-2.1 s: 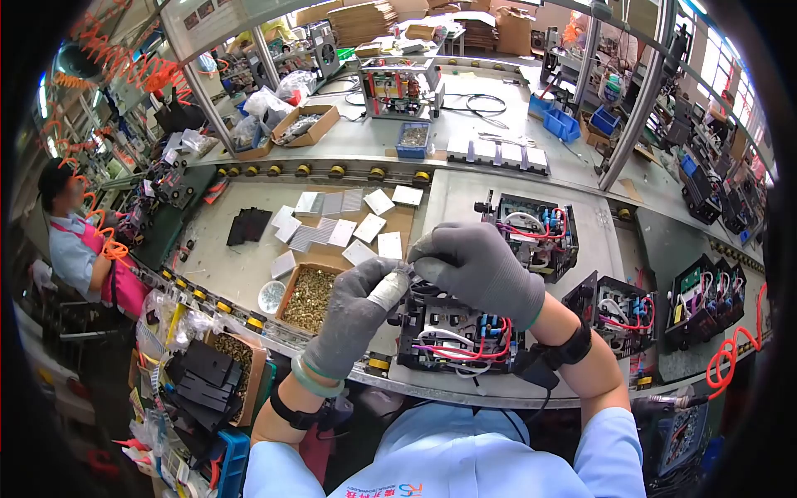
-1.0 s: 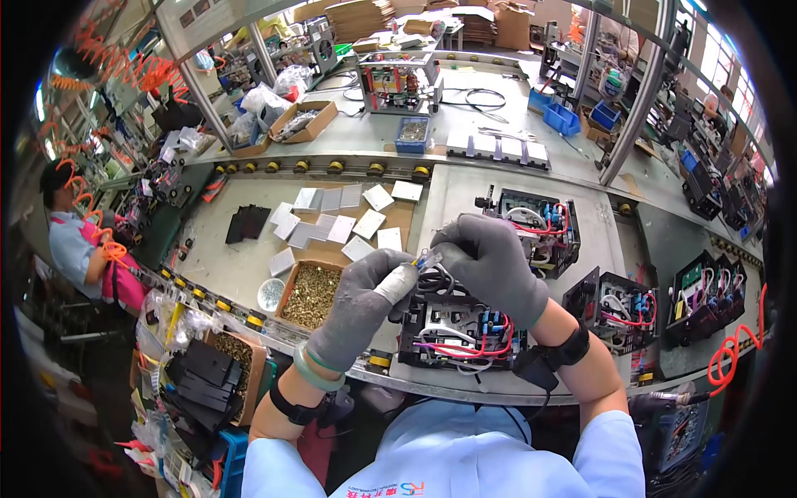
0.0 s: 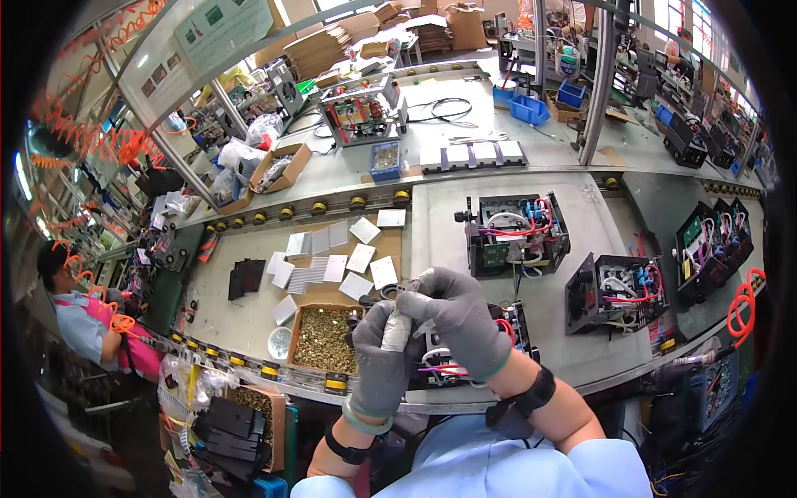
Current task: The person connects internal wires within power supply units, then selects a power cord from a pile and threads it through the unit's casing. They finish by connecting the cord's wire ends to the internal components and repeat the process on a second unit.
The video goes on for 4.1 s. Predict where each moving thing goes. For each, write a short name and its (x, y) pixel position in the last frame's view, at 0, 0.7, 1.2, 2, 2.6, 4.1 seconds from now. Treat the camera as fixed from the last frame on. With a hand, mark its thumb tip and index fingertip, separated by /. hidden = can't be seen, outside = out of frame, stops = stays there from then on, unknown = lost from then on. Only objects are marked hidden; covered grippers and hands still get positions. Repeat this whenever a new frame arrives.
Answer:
black power cord with colored wire ends: (389, 295) (383, 297) (395, 298) (409, 298) (413, 297) (388, 306)
left hand: (404, 309)/(413, 310) (404, 301)/(415, 302) (373, 292)/(390, 297) (426, 308)/(439, 307) (435, 300)/(445, 313) (426, 311)/(430, 314)
right hand: (404, 294)/(406, 295) (398, 303)/(393, 288) (436, 286)/(416, 290) (443, 286)/(436, 279) (439, 292)/(444, 289) (421, 295)/(416, 289)

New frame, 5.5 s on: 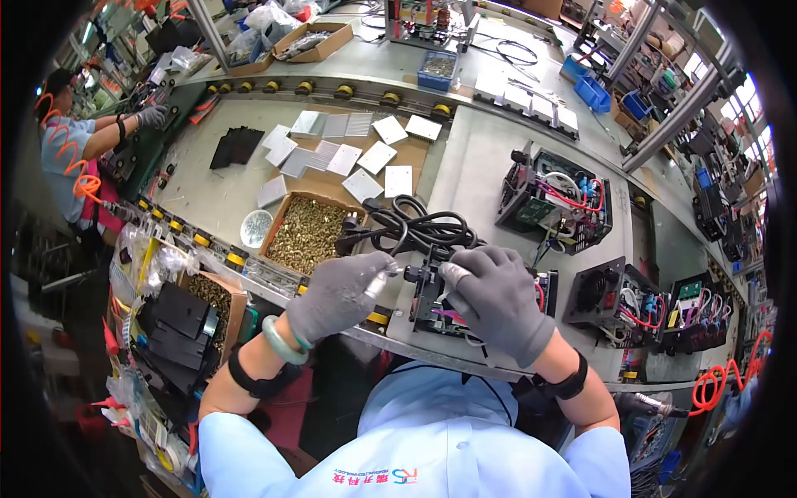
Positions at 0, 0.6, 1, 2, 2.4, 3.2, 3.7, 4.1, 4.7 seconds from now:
left hand: (383, 275)/(392, 269) (392, 280)/(402, 268) (387, 273)/(392, 266) (390, 283)/(393, 283) (386, 283)/(396, 269) (403, 277)/(401, 282) (392, 287)/(396, 273) (386, 280)/(393, 265) (390, 289)/(390, 283)
right hand: (457, 296)/(448, 269) (457, 304)/(444, 282) (452, 307)/(437, 287) stops

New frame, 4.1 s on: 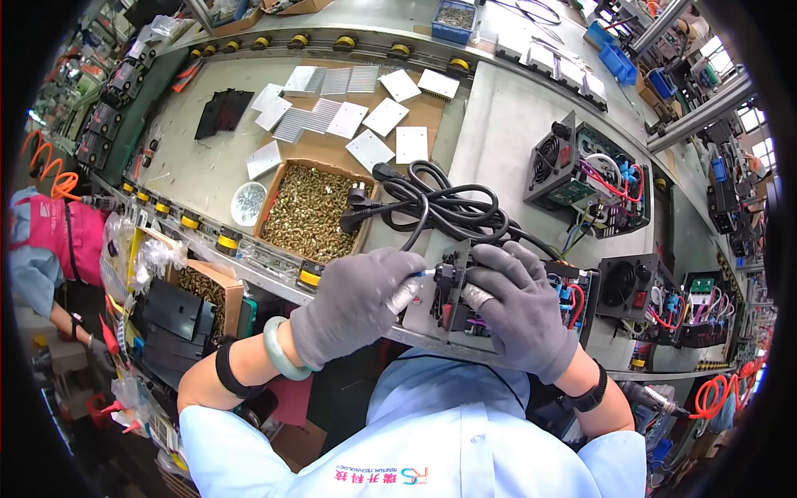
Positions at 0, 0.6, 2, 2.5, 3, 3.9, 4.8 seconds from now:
black power cord with colored wire ends: (413, 232) (411, 231) (412, 215) (418, 222) (426, 233) (428, 221) (428, 232)
left hand: (410, 282)/(419, 263) (414, 291)/(413, 279) (418, 269)/(409, 272) (420, 274)/(420, 275) (423, 276)/(433, 269) (476, 268)/(464, 252) (418, 267)/(428, 256)
right hand: (480, 315)/(468, 293) (481, 316)/(468, 293) (479, 315)/(468, 292) (479, 314)/(470, 293) (483, 309)/(474, 290) (486, 297)/(491, 270) (530, 298)/(536, 289)

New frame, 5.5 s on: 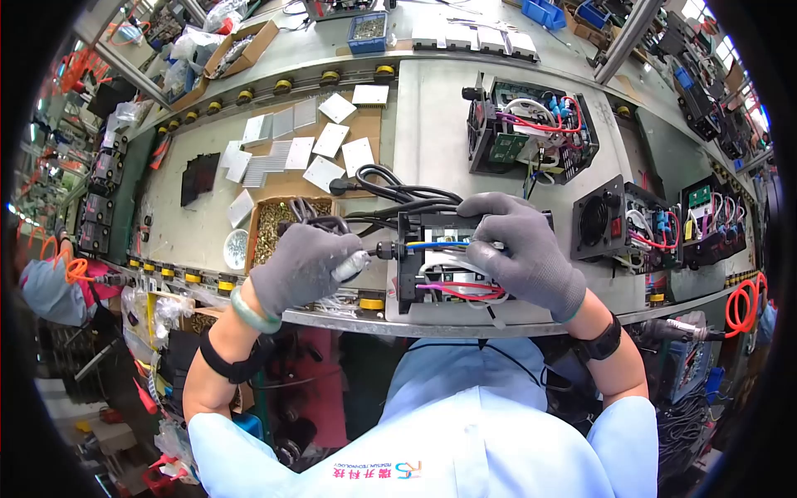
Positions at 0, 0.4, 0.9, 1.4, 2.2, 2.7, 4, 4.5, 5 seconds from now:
black power cord with colored wire ends: (364, 229) (376, 220) (379, 223) (389, 224) (372, 194) (375, 221) (371, 230) (374, 229) (366, 231)
left hand: (363, 253)/(350, 254) (384, 241)/(378, 249) (392, 247)/(400, 242) (385, 257)/(389, 240) (441, 229)/(442, 225) (409, 184)/(410, 183) (397, 304)/(390, 292) (401, 304)/(397, 293) (411, 295)/(401, 289)
right hand: (479, 244)/(484, 248) (498, 234)/(496, 244) (523, 224)/(511, 240) (518, 224)/(509, 237) (464, 212)/(461, 203) (460, 214)/(447, 193) (444, 280)/(444, 276) (436, 283)/(441, 277) (428, 284)/(435, 275)

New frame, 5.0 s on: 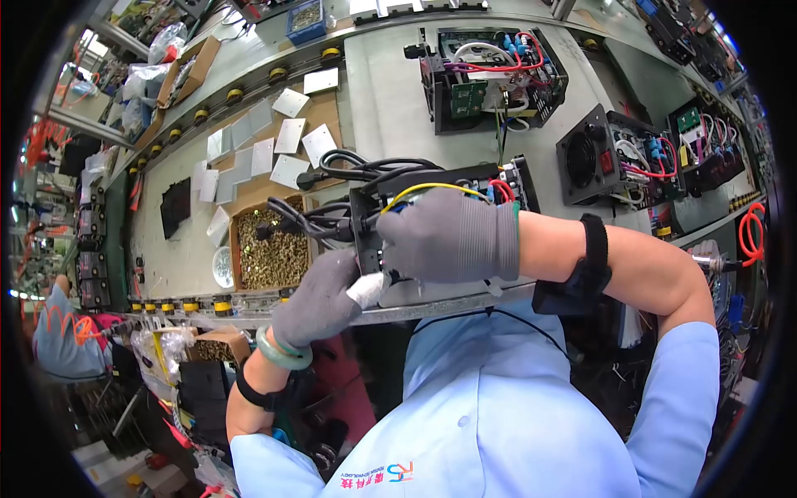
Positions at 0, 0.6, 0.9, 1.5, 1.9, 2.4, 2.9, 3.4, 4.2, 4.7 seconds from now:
black power cord with colored wire ends: (326, 222) (306, 226) (315, 222) stops
left hand: (387, 280)/(379, 275) (397, 255)/(382, 248) (386, 278)/(346, 264) (389, 284)/(357, 274) (392, 285)/(359, 269) (392, 285)/(359, 269) (392, 290)/(361, 269) (394, 288)/(356, 276) (387, 282)/(359, 270) (388, 277)/(377, 267)
right hand: (405, 263)/(411, 253) (409, 246)/(397, 235) (420, 251)/(419, 246) (432, 252)/(434, 246) (438, 255)/(424, 245) (441, 256)/(429, 248) (434, 251)/(434, 246) (433, 247)/(425, 247) (428, 257)/(419, 246) (419, 254)/(419, 246)

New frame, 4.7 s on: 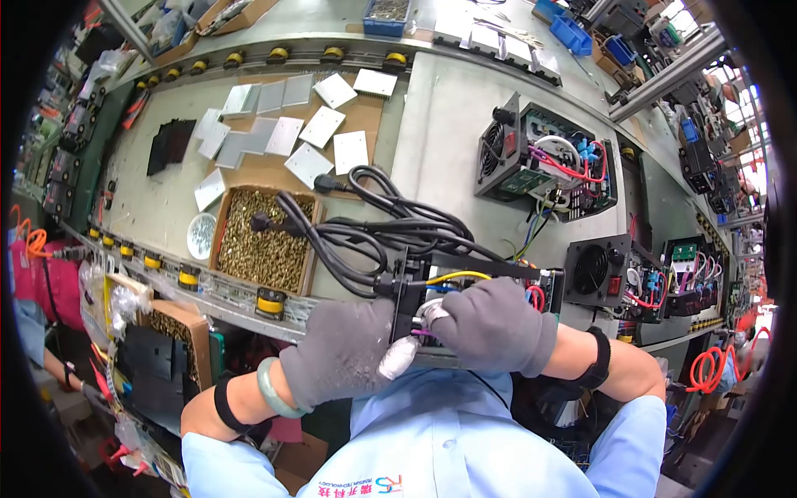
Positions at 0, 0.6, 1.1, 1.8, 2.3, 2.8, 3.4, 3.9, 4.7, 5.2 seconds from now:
black power cord with colored wire ends: (403, 209) (412, 219) (449, 142) (567, 195) (551, 241) (521, 243) (529, 258) (580, 269) (610, 279) (615, 287)
left hand: (414, 344)/(399, 325) (394, 206)/(403, 187) (409, 105)/(411, 84) (535, 187)/(550, 157) (564, 169)/(564, 203) (534, 197)/(544, 221) (552, 254)/(543, 251) (600, 217)/(596, 238) (641, 219)/(622, 234) (639, 237)/(630, 247)
right hand: (444, 326)/(448, 319) (487, 249)/(483, 235) (502, 192)/(483, 181) (657, 210)/(658, 206) (630, 192)/(600, 161) (556, 202)/(543, 195) (629, 151)/(616, 179) (664, 167)/(638, 169) (645, 200)/(625, 191) (659, 215)/(635, 198)

